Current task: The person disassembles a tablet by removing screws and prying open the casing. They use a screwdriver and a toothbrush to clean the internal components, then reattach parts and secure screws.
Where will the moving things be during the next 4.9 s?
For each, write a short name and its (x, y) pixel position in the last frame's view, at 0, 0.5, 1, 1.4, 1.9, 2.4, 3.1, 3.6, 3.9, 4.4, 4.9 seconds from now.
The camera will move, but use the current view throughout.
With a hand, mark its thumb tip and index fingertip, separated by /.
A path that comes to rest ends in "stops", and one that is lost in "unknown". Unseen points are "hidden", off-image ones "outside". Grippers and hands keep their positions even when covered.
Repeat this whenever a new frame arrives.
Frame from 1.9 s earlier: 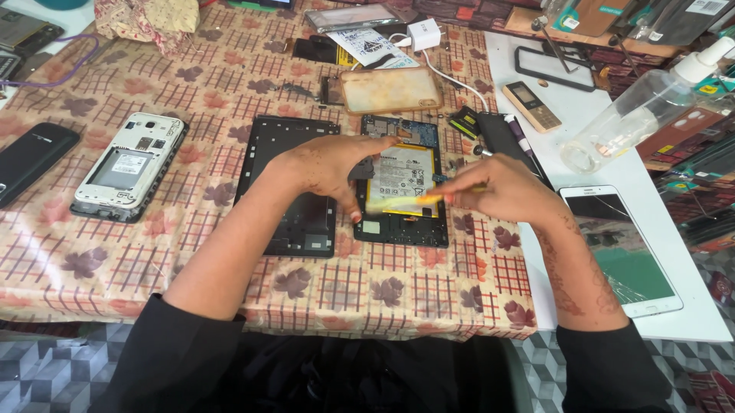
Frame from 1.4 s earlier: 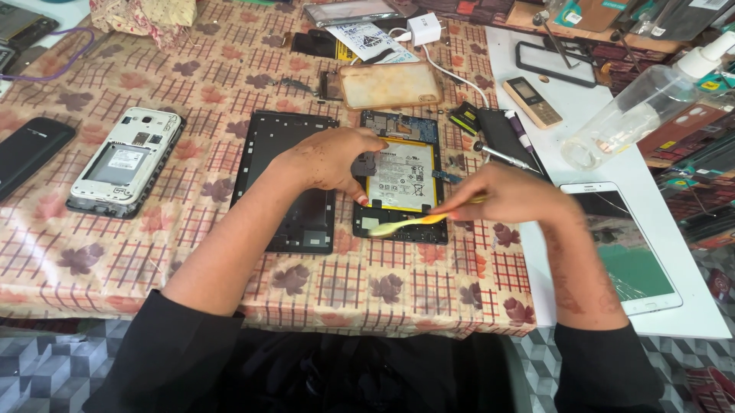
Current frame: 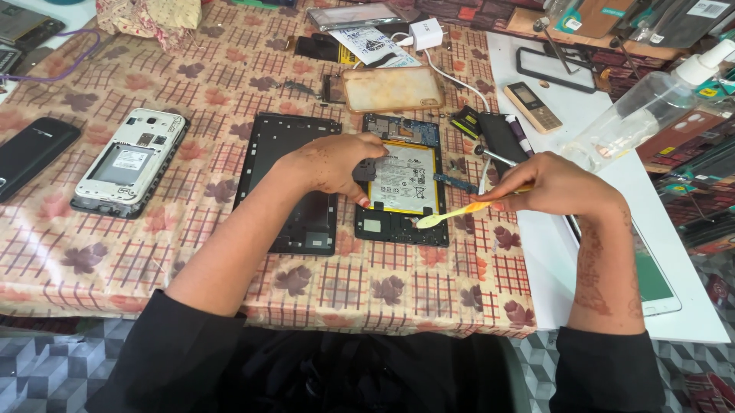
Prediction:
yellow-orange toothbrush: (474, 206) (447, 209) (450, 194) (467, 207) (443, 206) (473, 206) (443, 221) (482, 208) (480, 211) (473, 205) (480, 203)
right hand: (493, 211)/(482, 198) (467, 214)/(457, 202) (475, 199)/(464, 187) (492, 207)/(479, 195) (462, 212)/(447, 198) (490, 211)/(476, 199) (462, 225)/(447, 213) (498, 211)/(484, 199) (497, 214)/(486, 204) (490, 210)/(477, 200) (499, 204)/(486, 194)

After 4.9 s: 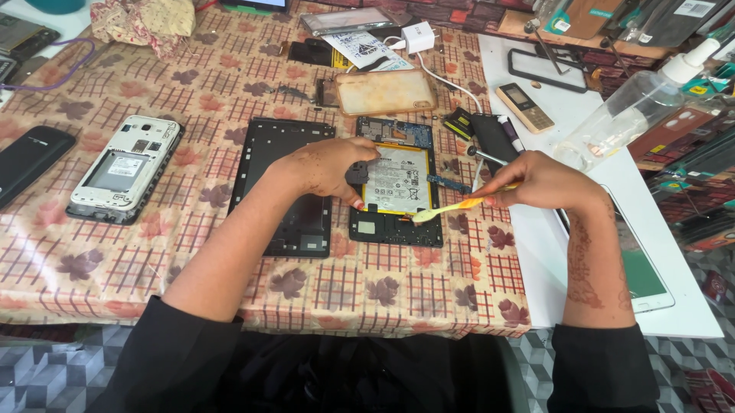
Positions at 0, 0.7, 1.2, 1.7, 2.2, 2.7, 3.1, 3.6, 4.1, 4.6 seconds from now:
yellow-orange toothbrush: (467, 203) (483, 206) (486, 177) (494, 164) (499, 147) stops
small blue circuit board: (449, 184) (449, 184) (449, 184) (449, 184) (449, 184) (453, 168) (421, 226) (408, 237) stops
black plastic speaker cover: (357, 173) (356, 174) (356, 173) (357, 172) (358, 171) (377, 164) (395, 191) (389, 187) (388, 190) (390, 194)
left hand: (354, 209)/(374, 154) (354, 209)/(374, 155) (355, 209)/(374, 154) (355, 209)/(375, 155) (356, 208)/(377, 154) (388, 204)/(394, 158) (405, 213)/(410, 189) (399, 215)/(409, 187) (389, 233)/(406, 189) (387, 236)/(410, 193)
right hand: (490, 204)/(477, 195) (504, 208)/(491, 199) (502, 179)/(496, 167) (513, 171)/(500, 160) (482, 151)/(489, 145) (457, 181)/(452, 163) (440, 228)/(429, 214) (421, 237)/(411, 227) (425, 230)/(425, 219) (425, 237)/(424, 227)

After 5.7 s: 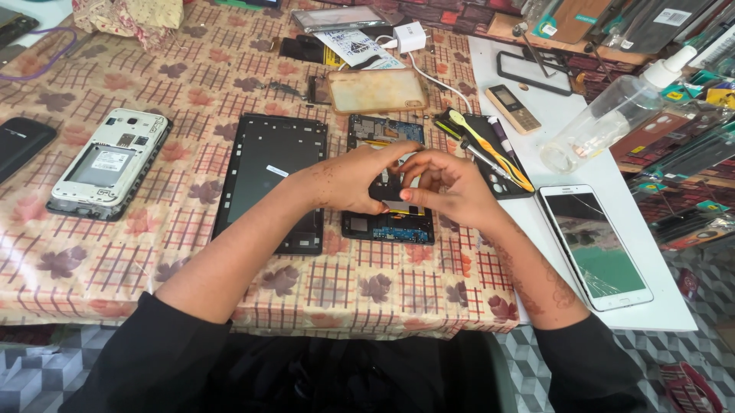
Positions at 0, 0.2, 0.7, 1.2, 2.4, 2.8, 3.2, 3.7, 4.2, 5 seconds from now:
black plastic speaker cover: (388, 186) (390, 183) (407, 140) (415, 126) (400, 157) (380, 120) (384, 165) (397, 178) stops
left hand: (385, 215)/(418, 153) (393, 224)/(416, 164) (378, 169)/(379, 145) (372, 134)/(379, 119) (376, 156)/(382, 143) (376, 123)/(359, 131) (388, 218)/(382, 158) (390, 232)/(387, 166) stops
right hand: (405, 196)/(402, 174) (408, 191)/(404, 172) (453, 138)/(449, 128) (464, 131)/(459, 122) (447, 158)/(452, 137) (416, 195)/(410, 188) (409, 230)/(400, 219) stops

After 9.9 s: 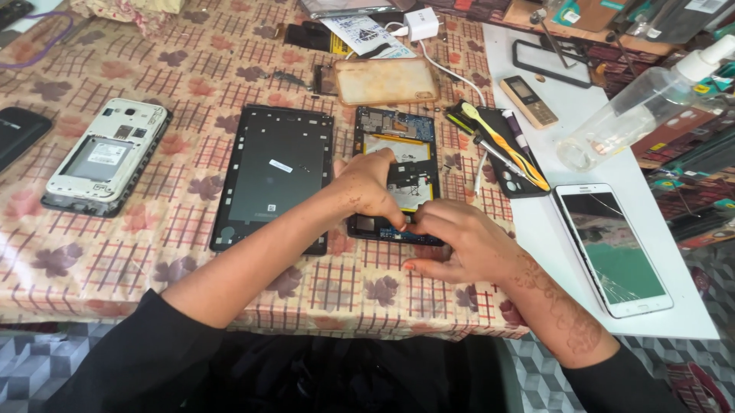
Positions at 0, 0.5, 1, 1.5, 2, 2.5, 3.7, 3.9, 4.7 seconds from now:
black plastic speaker cover: (407, 174) (407, 173) (407, 173) (407, 178) (410, 190) (395, 217) (397, 223) stops
left hand: (401, 231)/(388, 166) (399, 230)/(390, 168) (400, 231)/(390, 166) (403, 232)/(389, 165) (400, 230)/(399, 183) (384, 174)/(384, 166) (373, 212)/(374, 189) stops
right hand: (410, 268)/(417, 235) (416, 261)/(418, 232) (416, 261)/(419, 233) (414, 261)/(418, 234) (424, 210)/(427, 174) (421, 235)/(418, 210) (430, 242)/(427, 212) (427, 241)/(426, 210) (429, 244)/(421, 217)

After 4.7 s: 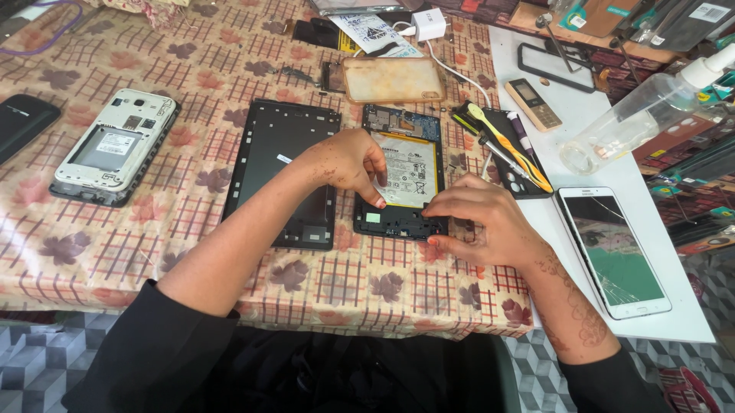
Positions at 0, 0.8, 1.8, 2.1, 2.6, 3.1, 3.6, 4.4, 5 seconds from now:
silver precision screwdriver: (511, 162) (511, 162) (511, 162) (511, 162) (511, 162) (511, 162) (506, 159) (516, 143) (506, 147)
left hand: (378, 209)/(378, 185) (367, 233)/(376, 194) (372, 229)/(374, 194) (372, 228)/(371, 192) (382, 230)/(399, 214) (392, 231)/(396, 213) (395, 241)/(435, 229) (389, 185)/(401, 173) (307, 168)/(309, 158)
right hand: (435, 242)/(428, 215) (436, 242)/(430, 221) (435, 241)/(428, 224) (434, 240)/(428, 224) (423, 254)/(435, 236) (422, 245)/(436, 233) (510, 162)/(508, 147) (508, 143)/(519, 138) (496, 150)/(508, 143)

